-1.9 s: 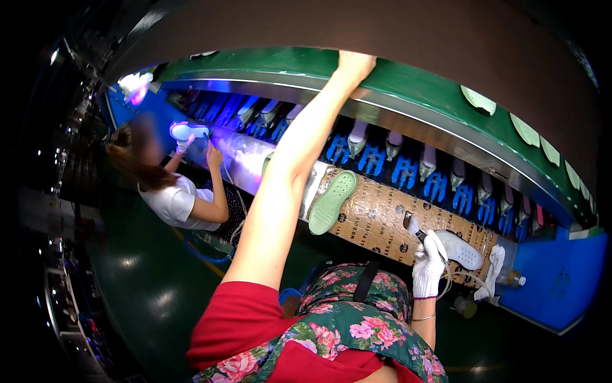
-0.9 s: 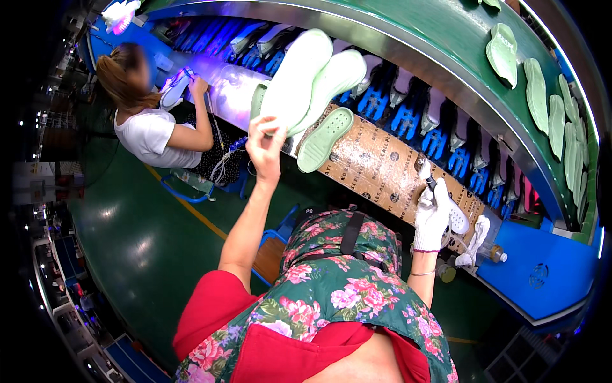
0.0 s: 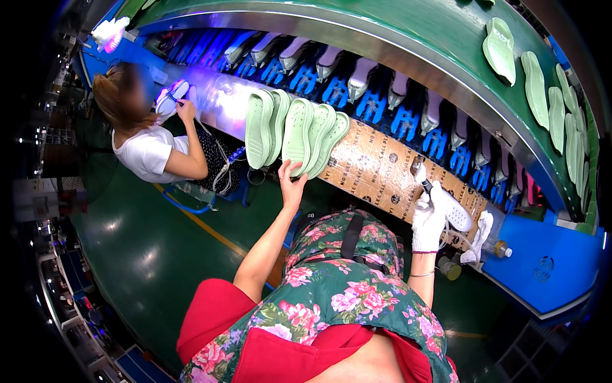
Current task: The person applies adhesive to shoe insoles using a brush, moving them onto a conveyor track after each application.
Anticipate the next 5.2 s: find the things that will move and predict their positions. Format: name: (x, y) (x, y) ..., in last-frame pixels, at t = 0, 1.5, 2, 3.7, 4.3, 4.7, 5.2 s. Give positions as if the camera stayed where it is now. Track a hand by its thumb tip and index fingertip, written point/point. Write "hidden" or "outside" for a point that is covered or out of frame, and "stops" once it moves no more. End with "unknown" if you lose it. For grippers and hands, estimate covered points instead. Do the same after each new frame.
glue brush with feed tube: (427, 184) (439, 179) (388, 163) (367, 157) (363, 156) (350, 165) (372, 158)
pale green perforated insole: hidden (302, 133) (352, 192) (349, 133) (351, 103) (370, 107) (403, 99)
left hand: (305, 175)/(299, 164) (267, 86)/(268, 76) (336, 158)/(377, 187) (318, 109)/(371, 123) (318, 77)/(380, 105) (341, 63)/(400, 103) (393, 51)/(421, 84)
right hand: (438, 190)/(436, 182) (451, 183)/(446, 172) (396, 171)/(398, 158) (367, 181)/(365, 168) (359, 181)/(359, 168) (351, 186)/(346, 174) (382, 167)/(383, 154)

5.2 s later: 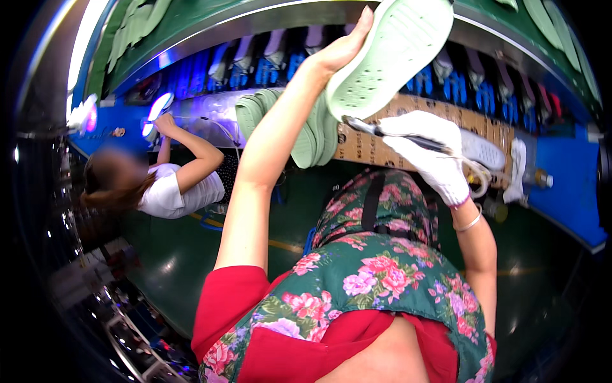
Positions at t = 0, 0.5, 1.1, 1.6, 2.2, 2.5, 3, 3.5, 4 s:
glue brush with feed tube: (381, 131) (428, 67) (406, 80) (403, 90) (368, 124) (359, 136) (369, 127) (355, 169) (373, 163)
pale green perforated insole: (392, 54) outside (378, 106) (382, 107) (355, 80) (346, 68) (356, 66) (369, 70) (387, 71)
left hand: (358, 8)/(404, 30) (285, 2)/outside (332, 110)/(392, 97) (347, 111)/(387, 101) (314, 91)/(376, 68) (309, 78)/(372, 60) (309, 75)/(372, 54) (313, 54)/(392, 56) (337, 43)/(407, 62)
right hand: (396, 137)/(391, 123) (448, 71)/(436, 54) (416, 105)/(420, 84) (404, 118)/(408, 97) (380, 142)/(381, 125) (374, 153)/(371, 136) (379, 150)/(376, 139) (371, 184)/(366, 172) (385, 178)/(383, 164)

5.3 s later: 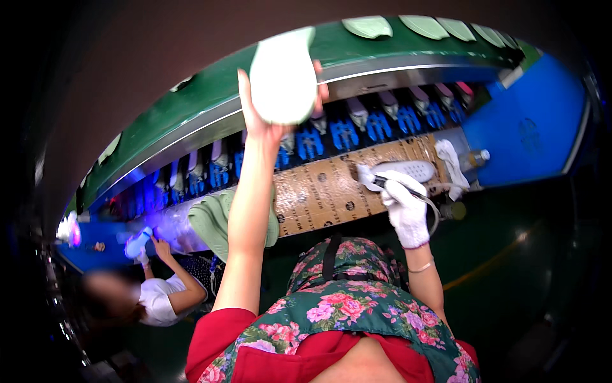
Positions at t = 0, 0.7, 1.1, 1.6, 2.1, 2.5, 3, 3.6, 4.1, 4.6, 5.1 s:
glue brush with feed tube: (381, 181) (345, 179) (341, 179) (361, 163) (285, 203) (275, 202) (249, 195) (252, 203) (244, 234) (249, 230) (254, 239)
pale green perforated insole: (284, 75) (302, 30) stops
pale green perforated insole: hidden (176, 84) (180, 122) (197, 195) (304, 239) (287, 216) (282, 213) (258, 211) (229, 205) (216, 194) (239, 176)
left hand: (237, 78)/(299, 56) (172, 102)/(167, 94) (189, 86)/(184, 83) (157, 212)/(146, 202) (277, 218)/(300, 208) (247, 212)/(291, 192) (243, 210)/(284, 182) (217, 213)/(255, 181) (199, 211)/(245, 185) (184, 200)/(226, 172) (200, 167)/(254, 146)
right hand: (390, 184)/(386, 174) (357, 181)/(353, 172) (349, 178)/(345, 171) (372, 163)/(365, 154) (297, 206)/(291, 193) (284, 206)/(280, 194) (269, 212)/(254, 205) (267, 218)/(257, 210) (262, 248)/(249, 242) (264, 247)/(254, 242) (269, 250)/(257, 246)

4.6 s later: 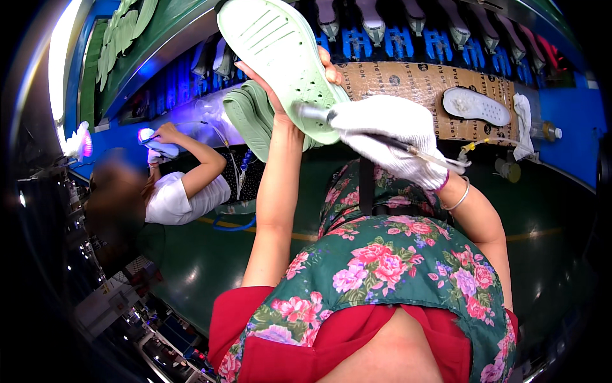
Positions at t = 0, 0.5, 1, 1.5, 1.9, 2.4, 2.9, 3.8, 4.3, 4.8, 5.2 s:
glue brush with feed tube: (333, 117) (333, 132) (383, 90) (399, 25) (360, 51) (359, 55) (357, 66) (328, 122) (346, 101) (344, 120) (356, 110)
pale green perforated insole: (284, 65) (322, 47) outside outside (329, 70) (366, 81) (341, 64) (316, 42) (327, 34) (351, 27) (349, 21)
left hand: (232, 71)/(307, 37) (269, 24)/(348, 16) outside (212, 19)/outside (291, 102)/(347, 60) (337, 100)/(374, 79) (309, 82)/(358, 55) (273, 57)/(337, 25) (270, 36)/(346, 8) (279, 8)/(376, 1) (289, 11)/(368, 7)
right hand: (348, 146)/(339, 135) (350, 151)/(338, 142) (398, 87)/(392, 75) (419, 22)/(404, 14) (380, 66)/(375, 43) (387, 100)/(383, 79) (376, 90)/(372, 68) (348, 134)/(340, 120) (360, 122)/(353, 108) (361, 142)/(350, 131) (375, 120)/(371, 105)

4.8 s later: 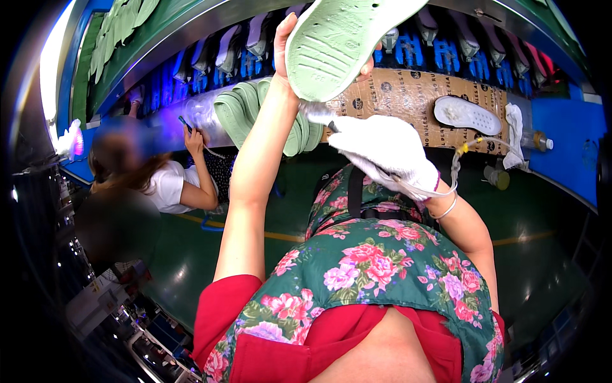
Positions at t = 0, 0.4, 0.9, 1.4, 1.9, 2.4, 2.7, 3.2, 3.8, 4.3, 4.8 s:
glue brush with feed tube: (333, 125) (345, 116) (412, 89) (437, 97) (402, 94) (407, 80) (329, 98) (335, 75) (324, 64) (291, 120) (297, 108)
pale green perforated insole: (344, 34) (344, 24) (348, 24) outside outside outside stops
pale green perforated insole: hidden hidden hidden hidden hidden (264, 115) (336, 157) (329, 115) (323, 112) (288, 94) (254, 79)
left hand: (273, 12)/(371, 8) (284, 15)/(363, 13) (257, 57)/(347, 24) outside outside (196, 88)/(191, 77) (301, 105)/(332, 102) (277, 104)/(351, 87) (272, 100)/(334, 74) (242, 93)/(309, 61) (215, 86)/(285, 58)
right hand: (349, 147)/(338, 137) (364, 126)/(360, 112) (431, 100)/(428, 79) (448, 104)/(448, 93) (418, 98)/(415, 89) (423, 89)/(416, 69) (349, 107)/(341, 88) (351, 90)/(348, 69) (337, 90)/(333, 73) (312, 138)/(300, 127) (311, 139)/(299, 126)

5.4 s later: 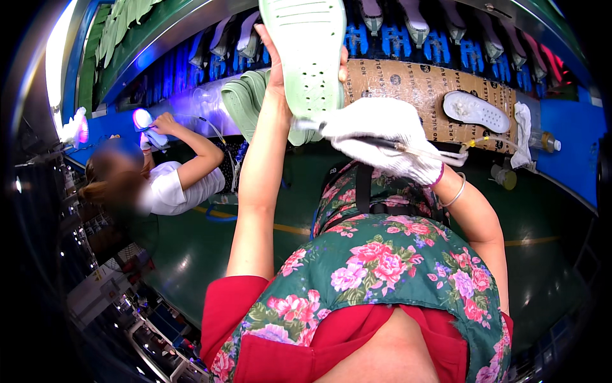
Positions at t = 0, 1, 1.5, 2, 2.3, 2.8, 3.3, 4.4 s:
glue brush with feed tube: (325, 127) (404, 20) (362, 30) (362, 40) (347, 67) (334, 81) (344, 92) (350, 94)
pale green perforated insole: (308, 48) outside (356, 68) (351, 71) (331, 55) (315, 39) (323, 36) (346, 26)
left hand: (246, 33)/(333, 20) (237, 2)/outside (310, 89)/(362, 64) (313, 89)/(360, 68) (289, 73)/(345, 41) (275, 58)/(338, 22) (269, 42)/(338, 12) (282, 11)/(376, 5)
right hand: (342, 142)/(333, 132) (423, 21)/(409, 7) (381, 61)/(380, 35) (376, 75)/(376, 54) (369, 85)/(366, 64) (355, 107)/(345, 89) (359, 116)/(352, 97) (359, 125)/(355, 110)

